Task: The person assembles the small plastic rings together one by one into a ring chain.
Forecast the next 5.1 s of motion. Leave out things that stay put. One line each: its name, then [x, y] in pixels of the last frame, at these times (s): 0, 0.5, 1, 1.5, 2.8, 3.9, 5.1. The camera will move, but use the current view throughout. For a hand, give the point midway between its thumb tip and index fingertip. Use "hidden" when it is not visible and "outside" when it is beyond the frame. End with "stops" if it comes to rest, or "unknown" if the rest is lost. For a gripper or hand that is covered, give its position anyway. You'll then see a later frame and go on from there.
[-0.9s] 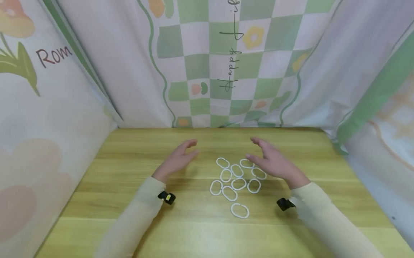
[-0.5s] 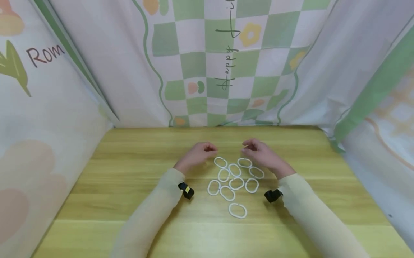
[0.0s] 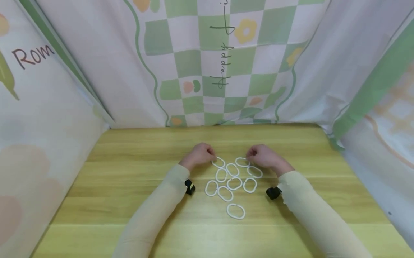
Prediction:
white plastic ring: [218, 163] [215, 169] [217, 169] [215, 171] [217, 174] [210, 168] [212, 169]
white plastic ring: [243, 162] [244, 168] [238, 166] [229, 172] [220, 171] [215, 162] [215, 163]
left hand: [224, 158] [223, 164] [227, 161] [224, 165] [223, 168] [217, 162] [218, 163]
right hand: [255, 158] [256, 163] [248, 160] [238, 166] [231, 165] [254, 163] [260, 169]

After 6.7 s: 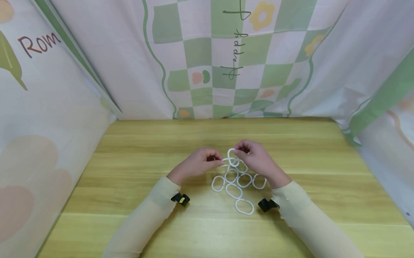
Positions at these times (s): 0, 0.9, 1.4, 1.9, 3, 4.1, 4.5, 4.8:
white plastic ring: [228, 171] [224, 168] [224, 166] [222, 167] [217, 168] [218, 172] stops
white plastic ring: [230, 162] [229, 164] [224, 160] [221, 161] [218, 162] [217, 165] [216, 167] [219, 169]
white plastic ring: [234, 158] [229, 155] [226, 150] [226, 153] [223, 155] [222, 158] [223, 162] [224, 162]
white plastic ring: [259, 182] [259, 182] [259, 182] [259, 182] [259, 182] [255, 177] [242, 167] [237, 165]
left hand: [232, 163] [232, 163] [229, 156] [227, 154] [225, 154] [223, 157] [225, 159] [227, 160]
right hand: [242, 151] [242, 150] [241, 150] [244, 158] [269, 173] [264, 170] [251, 159] [246, 157]

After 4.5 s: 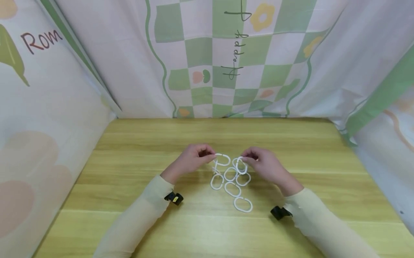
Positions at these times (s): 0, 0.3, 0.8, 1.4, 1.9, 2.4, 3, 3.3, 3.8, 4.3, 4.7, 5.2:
white plastic ring: [217, 171] [219, 171] [220, 173] [219, 174] [218, 173] [219, 169] [219, 170] [219, 171] [217, 167] [209, 160] [210, 161] hidden
white plastic ring: [216, 166] [219, 167] [224, 171] [225, 173] [225, 172] [225, 169] [225, 171] [224, 171] [222, 167] [213, 166] [214, 166] hidden
white plastic ring: [223, 160] [224, 161] [228, 163] [229, 167] [227, 165] [225, 161] [223, 165] [220, 165] [218, 159] [216, 160] [216, 162] hidden
white plastic ring: [241, 166] [236, 163] [233, 163] [232, 164] [229, 155] [228, 153] [227, 157] [225, 158] [215, 150] [214, 152] [216, 155] [219, 160]
left hand: [224, 157] [227, 159] [230, 161] [232, 164] [230, 160] [230, 158] [229, 157] [226, 157] [218, 150] [216, 152] [218, 154] [221, 159]
right hand: [250, 158] [245, 155] [243, 155] [243, 157] [242, 150] [243, 151] [245, 159] [250, 164] [257, 173] [256, 175] [257, 175] [255, 167]

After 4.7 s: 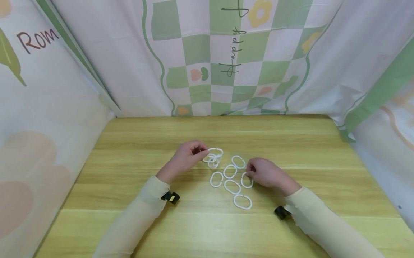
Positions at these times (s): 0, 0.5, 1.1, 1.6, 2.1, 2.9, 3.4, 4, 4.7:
white plastic ring: [215, 153] [218, 158] [221, 161] [222, 165] [224, 167] [222, 164] [219, 165] hidden hidden
white plastic ring: [247, 181] [244, 171] [231, 165] [229, 166] [229, 167] [224, 154] [223, 157] [215, 158] [217, 160]
left hand: [217, 152] [220, 157] [223, 161] [225, 164] [227, 165] [226, 161] [224, 160] [217, 160] [219, 163]
right hand: [256, 172] [254, 164] [242, 158] [239, 158] [239, 160] [239, 150] [241, 157] [256, 195] [257, 198]

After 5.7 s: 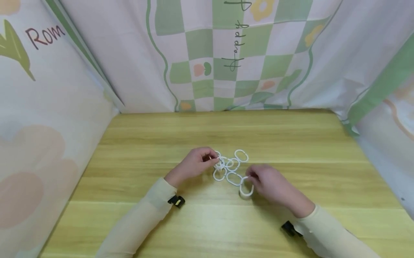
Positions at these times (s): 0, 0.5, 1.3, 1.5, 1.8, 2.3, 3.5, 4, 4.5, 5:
white plastic ring: [225, 163] [228, 166] [229, 169] [230, 169] [230, 172] hidden hidden hidden hidden hidden
white plastic ring: [246, 186] [238, 173] [235, 168] [235, 167] [234, 166] [227, 157] [222, 155] [222, 155] [224, 157] [225, 159]
white plastic ring: [241, 156] [241, 156] [241, 156] [241, 156] [241, 156] hidden [244, 159] [247, 162] [252, 167] [242, 163]
left hand: [227, 161] [231, 164] [233, 167] [233, 167] [234, 169] [229, 162] [222, 157] [223, 158] [224, 159] [225, 160]
right hand: [255, 179] [250, 166] [249, 162] [249, 162] [248, 160] [244, 156] [251, 155] [261, 158] [260, 160] [250, 155]

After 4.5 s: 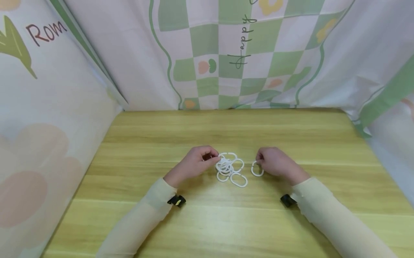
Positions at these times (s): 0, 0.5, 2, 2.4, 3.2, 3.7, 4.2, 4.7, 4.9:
white plastic ring: [257, 168] [247, 164] [233, 159] [228, 157] [218, 148] [225, 155] [227, 157] [226, 158] [227, 161]
white plastic ring: [237, 166] [237, 166] [237, 166] [237, 166] [236, 168] [239, 173] [241, 179] [239, 169] [241, 167]
left hand: [228, 160] [230, 162] [235, 167] [230, 160] [219, 150] [227, 157] stops
right hand: [266, 161] [255, 156] [247, 154] [245, 155] [241, 165] [246, 169] [247, 172] [246, 159] [248, 157]

